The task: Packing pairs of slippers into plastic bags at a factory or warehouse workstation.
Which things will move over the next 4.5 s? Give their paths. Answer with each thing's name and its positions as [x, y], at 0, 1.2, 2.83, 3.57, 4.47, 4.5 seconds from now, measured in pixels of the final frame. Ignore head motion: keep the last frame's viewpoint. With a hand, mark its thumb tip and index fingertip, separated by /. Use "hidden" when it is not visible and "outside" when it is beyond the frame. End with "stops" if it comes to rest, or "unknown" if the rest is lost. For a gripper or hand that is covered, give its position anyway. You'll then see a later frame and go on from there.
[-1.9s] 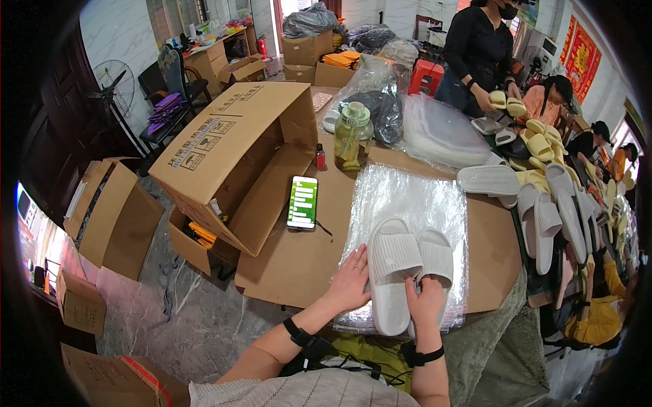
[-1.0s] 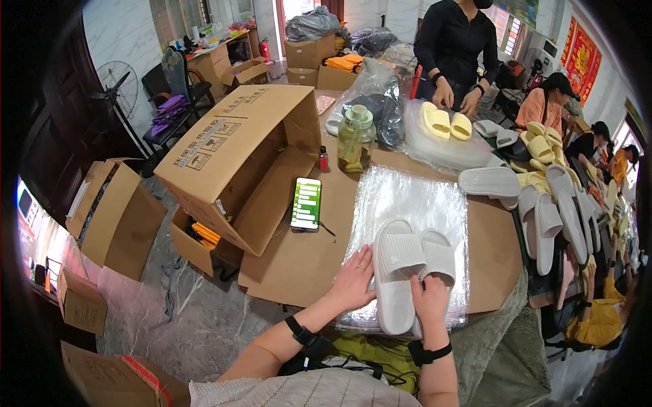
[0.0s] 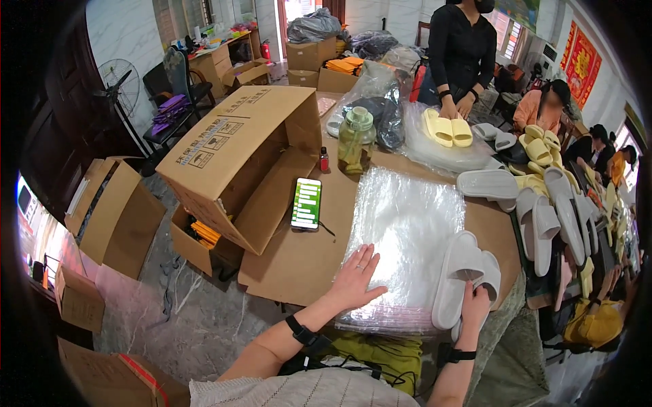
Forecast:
pair of light grey slippers: [465, 277] [493, 307] [432, 254] [427, 257] [419, 248] [421, 248]
clear plastic bag: [402, 246] [407, 248] [422, 257] [413, 258] [407, 253] [408, 253]
left hand: [384, 288]/[376, 254] [382, 305]/[384, 256] [417, 322]/[437, 305] [378, 299]/[382, 261] [373, 299]/[369, 255] [374, 299]/[369, 255]
right hand: [470, 283]/[472, 293] [498, 315]/[493, 318] [428, 265]/[436, 274] [433, 278]/[439, 285] [418, 247]/[424, 256] [420, 248]/[425, 257]

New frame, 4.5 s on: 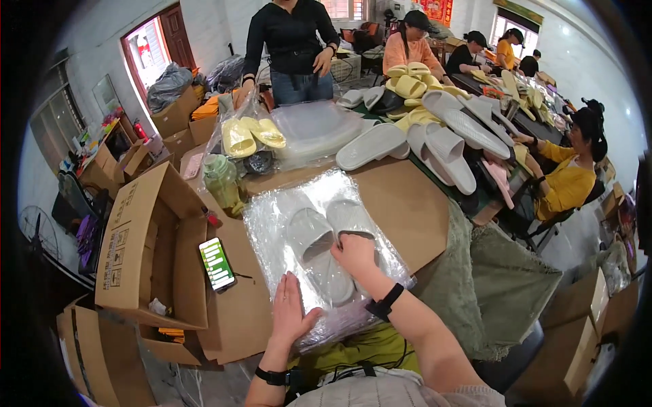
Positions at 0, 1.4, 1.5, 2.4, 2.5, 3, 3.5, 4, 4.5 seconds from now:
pair of light grey slippers: [332, 244] [482, 266] [510, 284] hidden hidden hidden hidden hidden hidden
clear plastic bag: [324, 254] [477, 275] [504, 290] hidden hidden hidden hidden hidden hidden
pair of light grey slippers: [441, 155] [441, 155] [441, 155] [452, 156] [443, 154] [344, 195] [298, 252] [296, 259] [296, 286]
right hand: [333, 244]/[345, 248] [492, 277]/[489, 277] [511, 295]/[510, 293] [467, 183]/[470, 187] [460, 181]/[465, 182] [408, 212]/[408, 204] [434, 224]/[430, 230] [391, 256]/[386, 251] [345, 323]/[355, 313]

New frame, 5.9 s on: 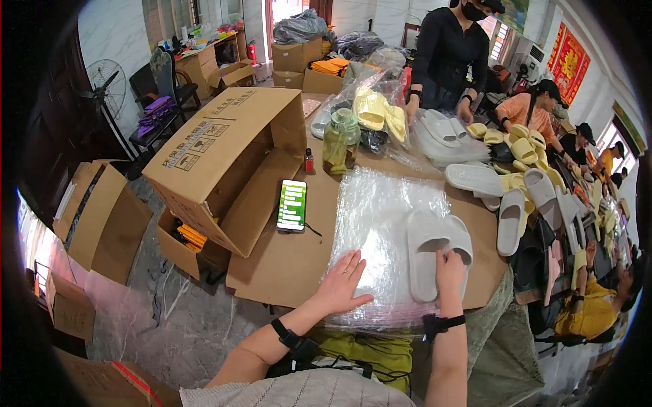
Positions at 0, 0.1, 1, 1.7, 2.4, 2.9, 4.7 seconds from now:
pair of light grey slippers: [438, 252] [451, 259] [464, 322] [424, 328] [414, 258] [416, 262] [517, 357]
clear plastic bag: [387, 247] [387, 247] [388, 246] [396, 245] [398, 255] [394, 255] [509, 360]
left hand: [371, 296]/[362, 260] [371, 296]/[362, 260] [385, 301]/[392, 275] [401, 299]/[412, 285] [387, 320]/[406, 299] [369, 287]/[369, 256] [361, 278]/[363, 248]
right hand: [438, 252]/[444, 260] [451, 259]/[456, 267] [463, 339]/[467, 336] [417, 336]/[427, 338] [402, 277]/[417, 263] [433, 309]/[435, 305] [505, 363]/[506, 360]

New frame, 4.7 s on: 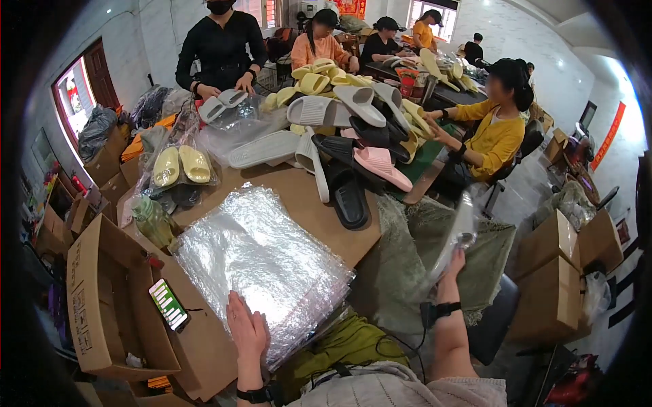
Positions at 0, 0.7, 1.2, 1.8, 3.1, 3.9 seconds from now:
pair of black slippers: [348, 193] [348, 193] [318, 171] [252, 254] [239, 286] [261, 275]
left hand: [256, 314]/[234, 293] [255, 317]/[228, 297] [262, 315]/[232, 298] [265, 313]/[237, 295] [271, 312]/[252, 295] [270, 313]/[246, 296]
right hand: [454, 245]/[453, 243] [367, 210]/[378, 202] [338, 190]/[339, 178] [294, 279]/[282, 261] [266, 303]/[263, 288] [287, 307]/[287, 286]

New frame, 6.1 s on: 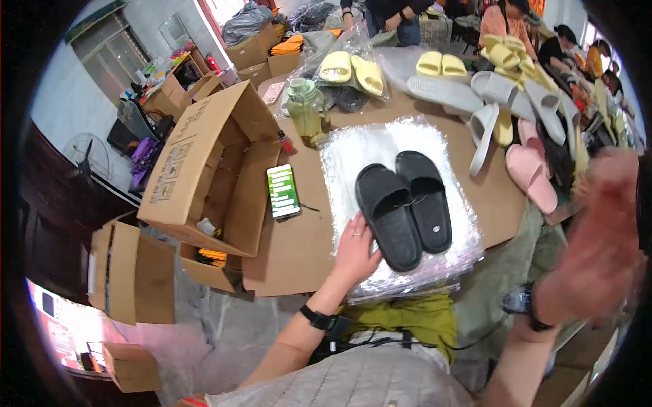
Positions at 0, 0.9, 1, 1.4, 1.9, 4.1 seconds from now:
pair of black slippers: [403, 209] [435, 199] [446, 205] [499, 258] [480, 278] [417, 215]
left hand: [379, 248]/[368, 221] [386, 247]/[372, 220] [384, 250]/[369, 220] [387, 266]/[386, 227] [395, 242]/[399, 227] [379, 246]/[365, 216]

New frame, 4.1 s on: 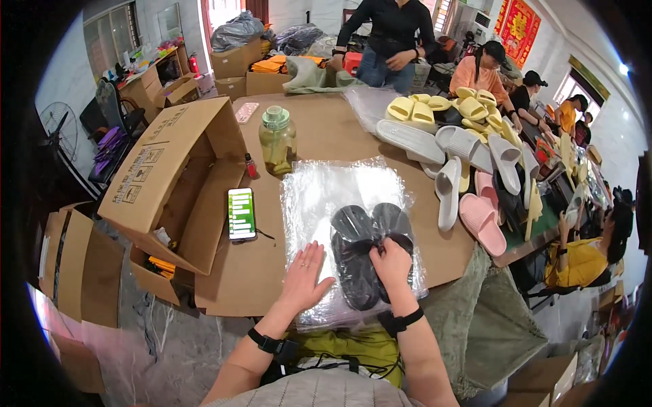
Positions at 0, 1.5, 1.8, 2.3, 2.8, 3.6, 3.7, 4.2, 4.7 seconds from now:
pair of light grey slippers: [447, 192] [447, 192] [448, 188] [472, 188] [386, 243] [370, 261] [369, 261] [391, 250] [427, 263]
right hand: [373, 248]/[383, 252] [445, 224]/[460, 219] [453, 213]/[450, 212] [516, 263]/[506, 242] [432, 284]/[414, 280] [377, 282]/[391, 264] [365, 276]/[380, 259] [388, 248]/[396, 253] [434, 268]/[435, 275]

